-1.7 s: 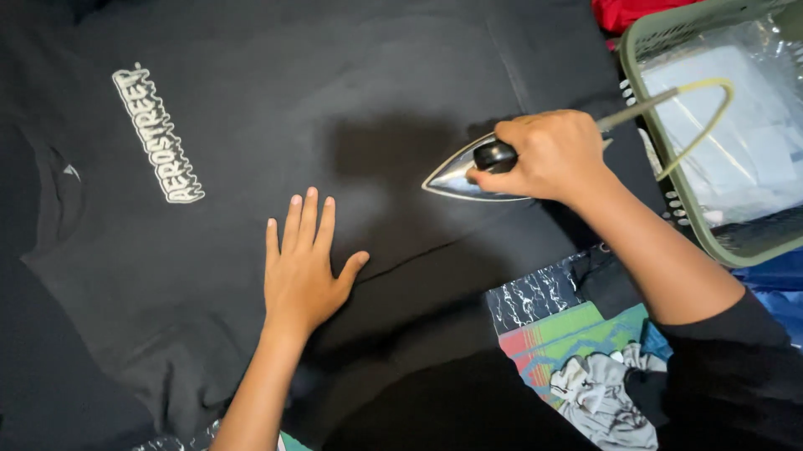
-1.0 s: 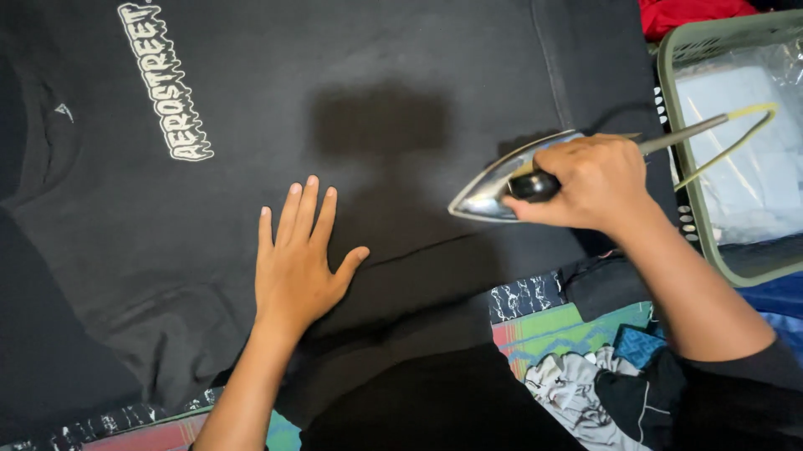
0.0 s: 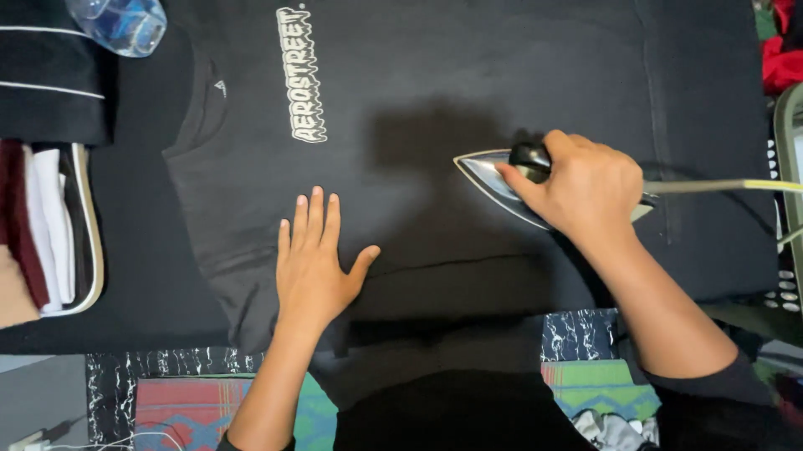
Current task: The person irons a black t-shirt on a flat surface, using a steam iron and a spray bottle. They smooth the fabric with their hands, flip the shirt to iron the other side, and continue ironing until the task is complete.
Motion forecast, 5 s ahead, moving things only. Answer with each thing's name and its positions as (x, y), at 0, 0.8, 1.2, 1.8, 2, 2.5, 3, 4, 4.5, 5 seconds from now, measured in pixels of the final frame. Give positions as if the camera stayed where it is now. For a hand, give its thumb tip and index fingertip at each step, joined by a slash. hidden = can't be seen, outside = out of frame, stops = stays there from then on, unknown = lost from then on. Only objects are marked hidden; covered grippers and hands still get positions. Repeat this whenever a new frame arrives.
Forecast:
steam iron: (547, 183) (549, 48) (581, 50) (502, 16) (485, 29) (443, 61) (408, 98) (406, 119) (449, 92) (473, 117)
left hand: (375, 250)/(331, 198) (370, 154)/(332, 107) (369, 153)/(329, 106) (364, 158)/(322, 107) (363, 158)/(319, 108) (317, 173)/(274, 128) (235, 190)/(186, 154) (236, 195)/(186, 159) (231, 194)/(180, 161) (228, 194)/(173, 158)
right hand: (502, 170)/(551, 166) (521, 4)/outside outside/(603, 4) outside (445, 4)/outside (403, 47)/(439, 35) (367, 87)/(408, 69) (366, 118)/(401, 94) (403, 76)/(447, 62) (426, 96)/(479, 88)

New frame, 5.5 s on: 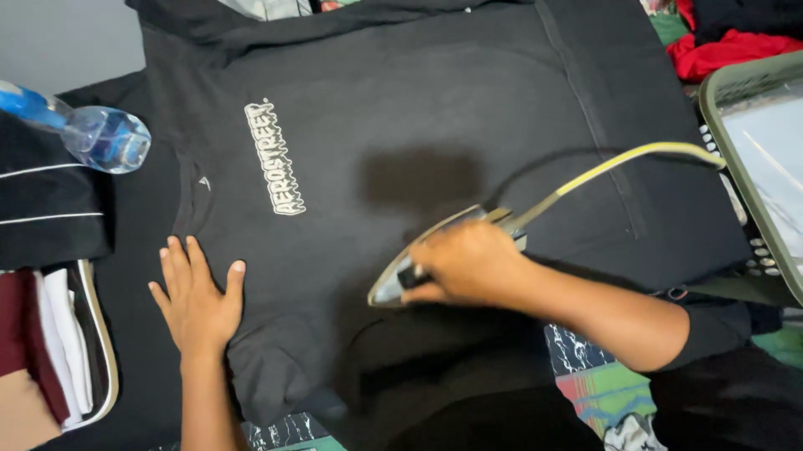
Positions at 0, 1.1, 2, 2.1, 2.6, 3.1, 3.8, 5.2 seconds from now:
steam iron: (442, 261) (516, 200) (527, 124) (535, 125) (571, 187) (549, 223) (410, 162) (328, 250)
left hand: (238, 268)/(187, 245) (236, 271)/(184, 251) (235, 273)/(180, 252) (235, 272)/(181, 252) (236, 273)/(182, 250) (233, 275)/(179, 253) (230, 278)/(182, 259) (182, 289)/(166, 264)
right hand: (407, 293)/(430, 256) (476, 187)/(520, 176) (496, 109)/(542, 96) (504, 117)/(550, 103) (545, 194)/(580, 175) (525, 228)/(564, 210) (373, 160)/(408, 142) (299, 274)/(319, 242)

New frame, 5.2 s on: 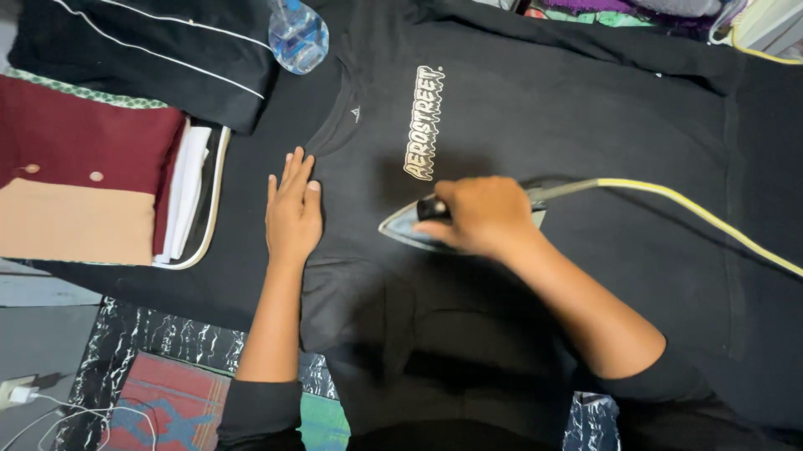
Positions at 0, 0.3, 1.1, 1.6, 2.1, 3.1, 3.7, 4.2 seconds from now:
steam iron: (458, 218) (421, 212) (514, 248) (640, 296) (761, 278) outside outside outside
left hand: (314, 186)/(311, 159) (268, 182)/(267, 154) (316, 184)/(301, 155) (320, 185)/(298, 154) (324, 184)/(300, 153) (321, 178)/(295, 150) (320, 175)/(293, 145) (318, 172)/(292, 141)
right hand: (424, 225)/(450, 206) (386, 212)/(413, 196) (463, 243)/(492, 225) (563, 304)/(598, 288) (698, 233)/(746, 250) outside outside outside

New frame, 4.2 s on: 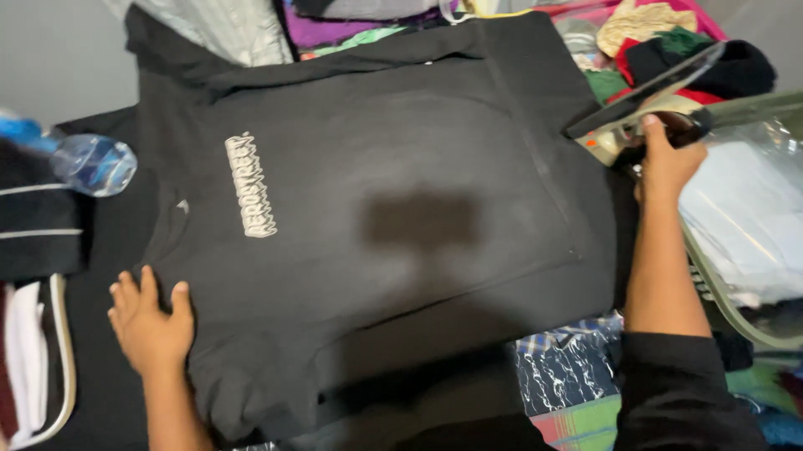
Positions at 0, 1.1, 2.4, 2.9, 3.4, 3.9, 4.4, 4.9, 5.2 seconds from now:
steam iron: (642, 110) (586, 178) stops
black t-shirt with white logo: (361, 210) (352, 226) hidden hidden (290, 213) (323, 219) (335, 245) (312, 276) (328, 286)
left hand: (182, 289)/(145, 273) (183, 379)/(182, 405) unknown
right hand: (654, 122)/(662, 121) (572, 273)/(563, 252) unknown

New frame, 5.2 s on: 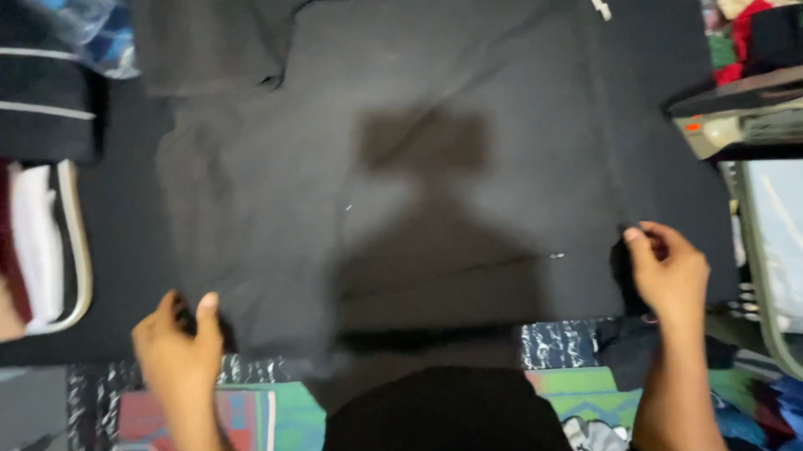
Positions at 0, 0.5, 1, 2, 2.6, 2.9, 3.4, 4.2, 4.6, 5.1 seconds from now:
steam iron: (743, 120) (743, 120) (743, 120) (743, 120) (743, 120) (743, 120) (743, 120) outside (652, 173) (594, 188)
black t-shirt with white logo: (391, 150) (407, 168) (414, 172) (408, 180) (406, 178) (406, 174) (400, 178) stops
left hand: (211, 301)/(177, 299) (205, 311)/(204, 326) (204, 335)/(209, 348) (247, 257)/(195, 234) (383, 321)/(367, 283) (380, 305)/(387, 296) (391, 323)/(390, 309) (439, 251)/(414, 195) (437, 234)/(410, 181) (443, 225)/(421, 170)
right hand: (635, 237)/(646, 231) (638, 234)/(647, 228) (652, 263)/(660, 257) (660, 273)/(671, 256) (573, 268)/(602, 209) (615, 264)/(615, 223) (610, 265)/(614, 222) outside (612, 151)/(676, 146) (555, 167)/(604, 170)

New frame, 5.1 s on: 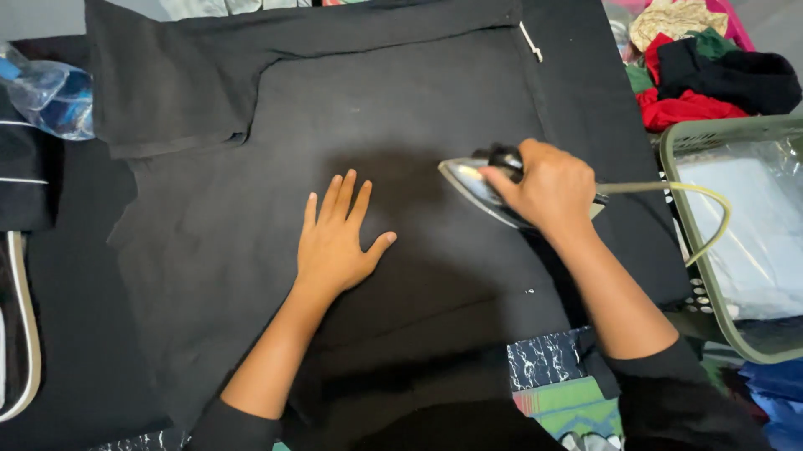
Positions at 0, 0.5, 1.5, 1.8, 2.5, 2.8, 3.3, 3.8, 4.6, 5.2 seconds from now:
steam iron: (517, 188) (539, 163) (554, 235) (557, 249) (534, 257) (517, 248) (564, 247) (564, 254) (501, 269) (440, 242)
left hand: (392, 237)/(365, 186) (397, 236)/(366, 182) (431, 299)/(389, 241) (422, 309)/(385, 246) (395, 309)/(355, 253) (357, 299)/(336, 258) (451, 311)/(417, 258) (445, 318)/(422, 266) (413, 329)/(360, 276) (350, 293)/(295, 251)
right hand: (486, 173)/(527, 172) (519, 138)/(562, 143) (519, 233)/(568, 233) (521, 259)/(567, 253) (482, 280)/(528, 270) (451, 244)/(491, 248) (501, 249)/(548, 250) (526, 260)/(573, 259) (470, 285)/(513, 272) (405, 239)/(449, 225)

